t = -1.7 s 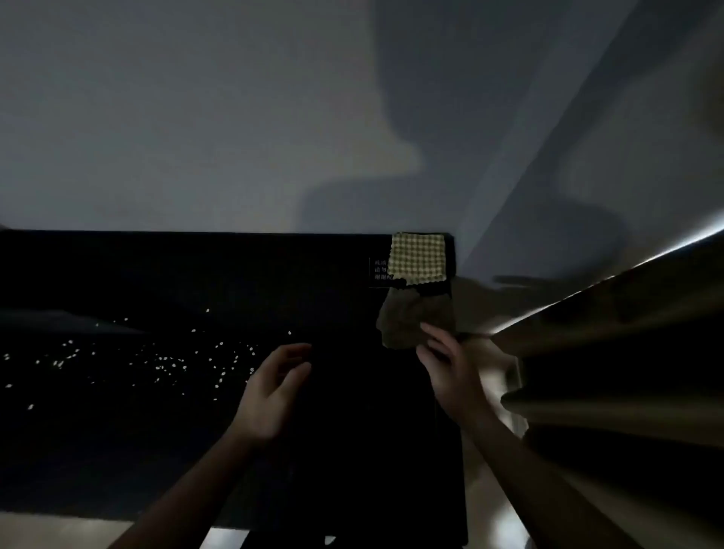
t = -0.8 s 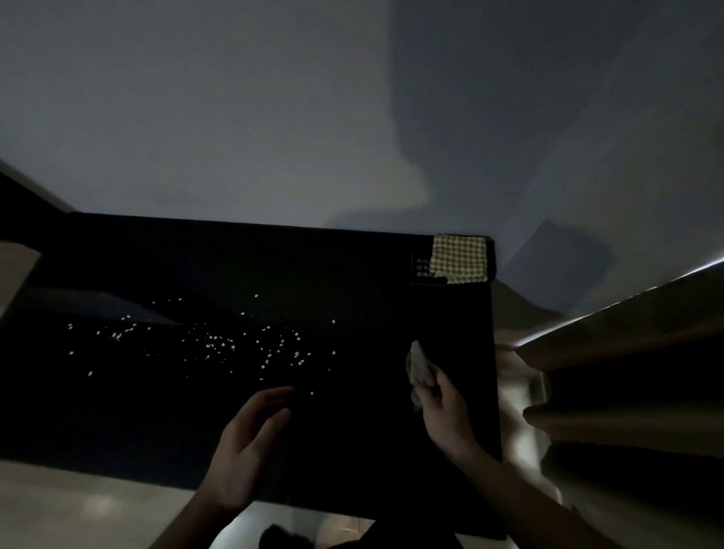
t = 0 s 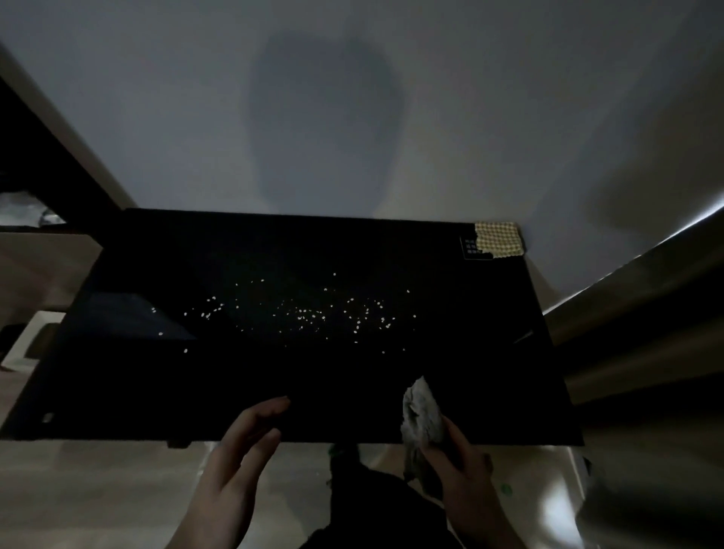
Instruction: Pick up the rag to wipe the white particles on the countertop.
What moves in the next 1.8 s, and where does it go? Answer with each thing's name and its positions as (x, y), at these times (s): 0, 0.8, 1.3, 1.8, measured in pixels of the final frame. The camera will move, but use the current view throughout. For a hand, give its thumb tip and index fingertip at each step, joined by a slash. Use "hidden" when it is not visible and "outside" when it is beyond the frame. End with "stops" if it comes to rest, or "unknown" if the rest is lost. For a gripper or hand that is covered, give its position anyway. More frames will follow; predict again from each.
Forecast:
gray rag: (422, 428) (263, 337) (70, 395) outside
left hand: (278, 434)/(296, 406) (150, 363)/(167, 341) outside outside
right hand: (424, 460)/(420, 405) (269, 358)/(262, 330) (72, 423)/(86, 393) outside/(18, 398)

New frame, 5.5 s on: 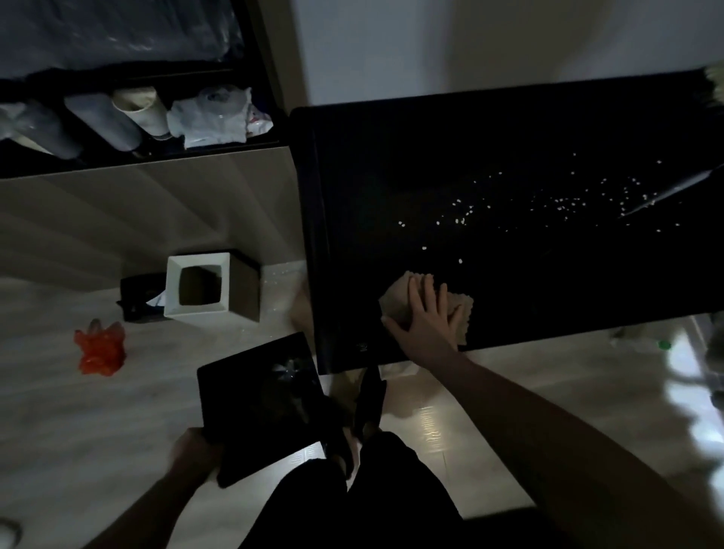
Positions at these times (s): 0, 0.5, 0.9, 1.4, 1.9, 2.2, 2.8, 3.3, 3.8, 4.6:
gray rag: (423, 307) (420, 323) (432, 308) (475, 248) (460, 289) (454, 340) (432, 225) (445, 347) (413, 201) (427, 370)
black rectangular tray: hidden hidden hidden (433, 408) (445, 396) (444, 394) (441, 392) (440, 401) (430, 395) (434, 410)
right hand: (385, 315)/(414, 278) (386, 351)/(411, 300) (419, 332)/(419, 294) (490, 269)/(481, 236) (469, 315)/(451, 283) (471, 353)/(450, 324) (436, 249)/(419, 222) (462, 364)/(442, 337) (429, 215)/(419, 191) (450, 386)/(423, 357)

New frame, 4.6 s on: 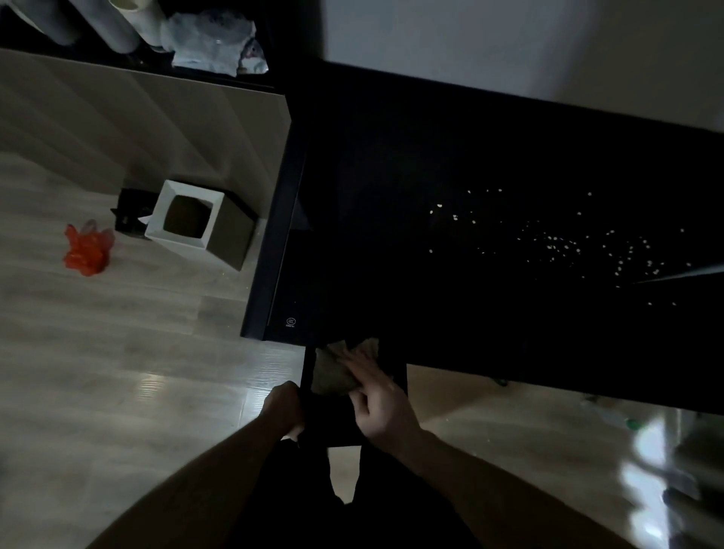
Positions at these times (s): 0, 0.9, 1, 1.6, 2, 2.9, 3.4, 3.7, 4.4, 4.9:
gray rag: (340, 366) (418, 275) (402, 312) (416, 314) (477, 193) (382, 342) (452, 253) (503, 197) (390, 367) (458, 249)
black rectangular tray: (345, 408) (369, 399) (369, 399) (363, 396) (383, 393) (386, 406) (396, 402) (398, 400) (383, 416) (391, 406)
left hand: (301, 415)/(298, 413) (317, 410)/(314, 415) (319, 409)/(315, 413) (315, 412)/(311, 414) (326, 408)/(322, 414) (347, 417)/(344, 427) (348, 420)/(343, 431) (348, 420)/(346, 428) (339, 418)/(332, 423) (343, 421)/(339, 428)
right hand: (358, 389)/(341, 352) (416, 302)/(410, 266) (401, 336)/(394, 302) (427, 337)/(429, 299) (487, 212)/(484, 182) (395, 370)/(371, 338) (471, 279)/(460, 246) (500, 214)/(500, 186) (411, 390)/(383, 359) (459, 266)/(454, 238)

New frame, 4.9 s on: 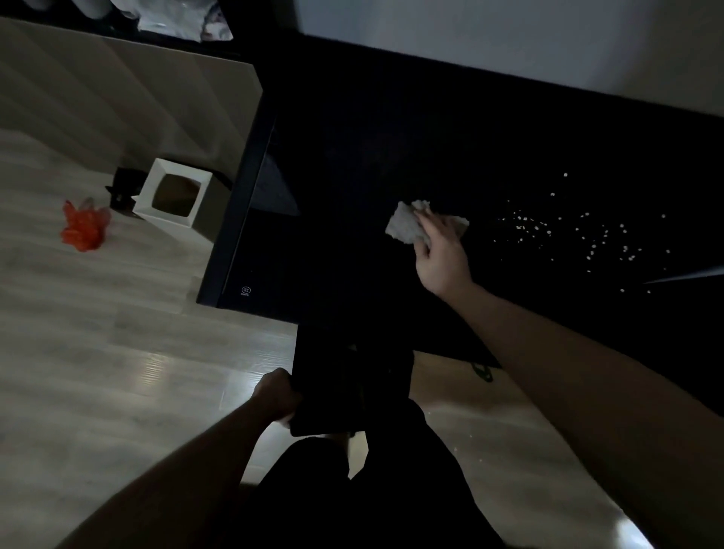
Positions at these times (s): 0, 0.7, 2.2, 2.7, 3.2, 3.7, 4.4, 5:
gray rag: (420, 224) (388, 363) (455, 367) (522, 227) (480, 248) (474, 331) (578, 167) (454, 336)
black rectangular tray: (346, 383) (347, 394) (427, 410) (439, 396) (435, 391) (434, 395) (441, 384) (424, 394)
left hand: (297, 394)/(290, 400) (303, 399)/(294, 406) (393, 397)/(386, 402) (387, 409)/(389, 410) (382, 396)/(382, 399) (389, 392)/(384, 397) (393, 388)/(390, 394) (387, 395)/(383, 397)
right hand: (419, 241)/(416, 212) (400, 380)/(388, 348) (474, 391)/(445, 360) (531, 252)/(528, 219) (480, 275)/(471, 246) (489, 358)/(482, 319) (561, 184)/(570, 158) (461, 367)/(445, 328)

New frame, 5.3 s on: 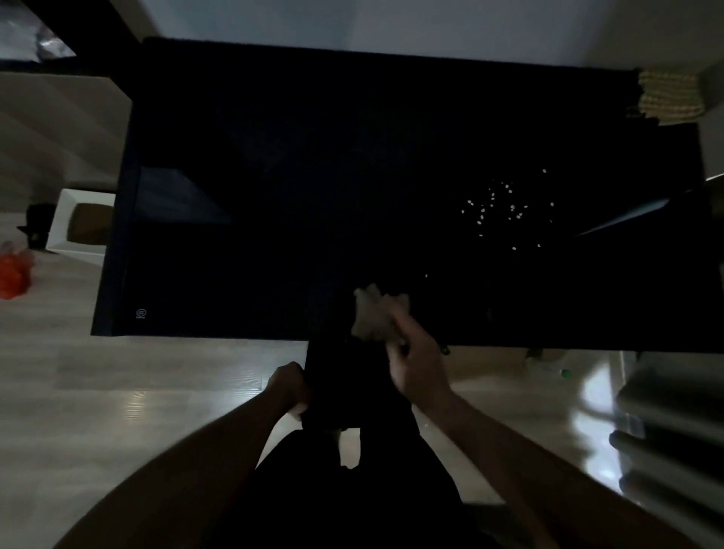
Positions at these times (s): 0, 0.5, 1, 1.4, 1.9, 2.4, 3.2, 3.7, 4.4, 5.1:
gray rag: (377, 314) (411, 269) (363, 353) (508, 256) (538, 228) (458, 345) (428, 234) (433, 336) (504, 209) (457, 292)
black rectangular tray: (354, 383) (344, 385) (353, 395) (401, 382) (438, 378) (430, 389) (420, 377) (414, 388) (429, 373) (428, 380)
left hand: (309, 392)/(302, 394) (297, 396)/(291, 399) (312, 417)/(305, 408) (352, 399)/(348, 404) (397, 396)/(393, 403) (395, 398)/(392, 400) (375, 398)/(370, 393) (375, 408)/(367, 399) (380, 386)/(379, 390) (379, 409)/(377, 398)
right hand: (392, 340)/(385, 300) (402, 297)/(403, 261) (378, 369)/(365, 337) (519, 282)/(521, 248) (533, 255)/(526, 226) (478, 364)/(453, 333) (430, 261)/(418, 233) (453, 355)/(437, 319) (504, 230)/(495, 202) (475, 317)/(461, 283)

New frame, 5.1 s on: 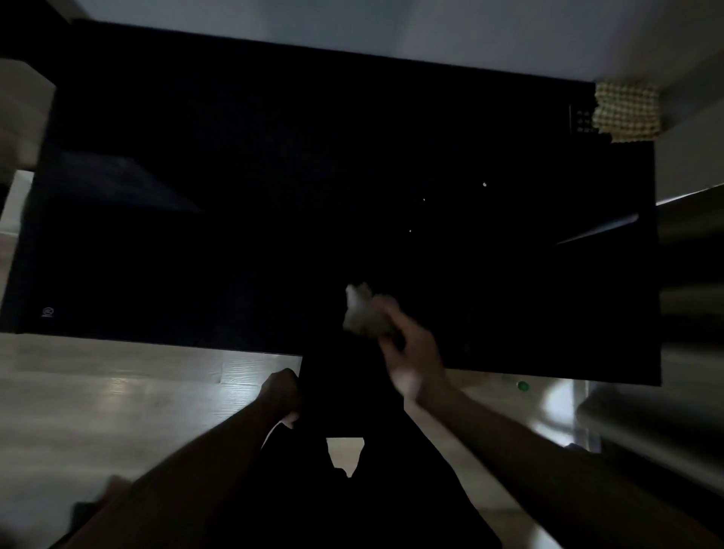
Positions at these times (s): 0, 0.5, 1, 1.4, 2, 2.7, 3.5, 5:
gray rag: (365, 311) (430, 186) (351, 371) (441, 243) (457, 192) (339, 368) (304, 318) (382, 309)
black rectangular tray: (350, 394) (352, 390) (342, 410) (355, 390) (354, 383) (332, 405) (291, 396) (299, 403)
left hand: (293, 421)/(293, 410) (301, 398)/(296, 403) (302, 415)/(294, 410) (299, 405)/(298, 407) (305, 400)/(306, 408) (295, 408)/(288, 415) (243, 414)/(236, 423) (248, 419)/(239, 430)
right hand: (380, 338)/(370, 302) (421, 204)/(419, 173) (367, 392)/(347, 366) (458, 271)/(454, 239) (454, 216)/(454, 189) (368, 383)/(345, 349) (303, 346)/(295, 311) (408, 336)/(392, 298)

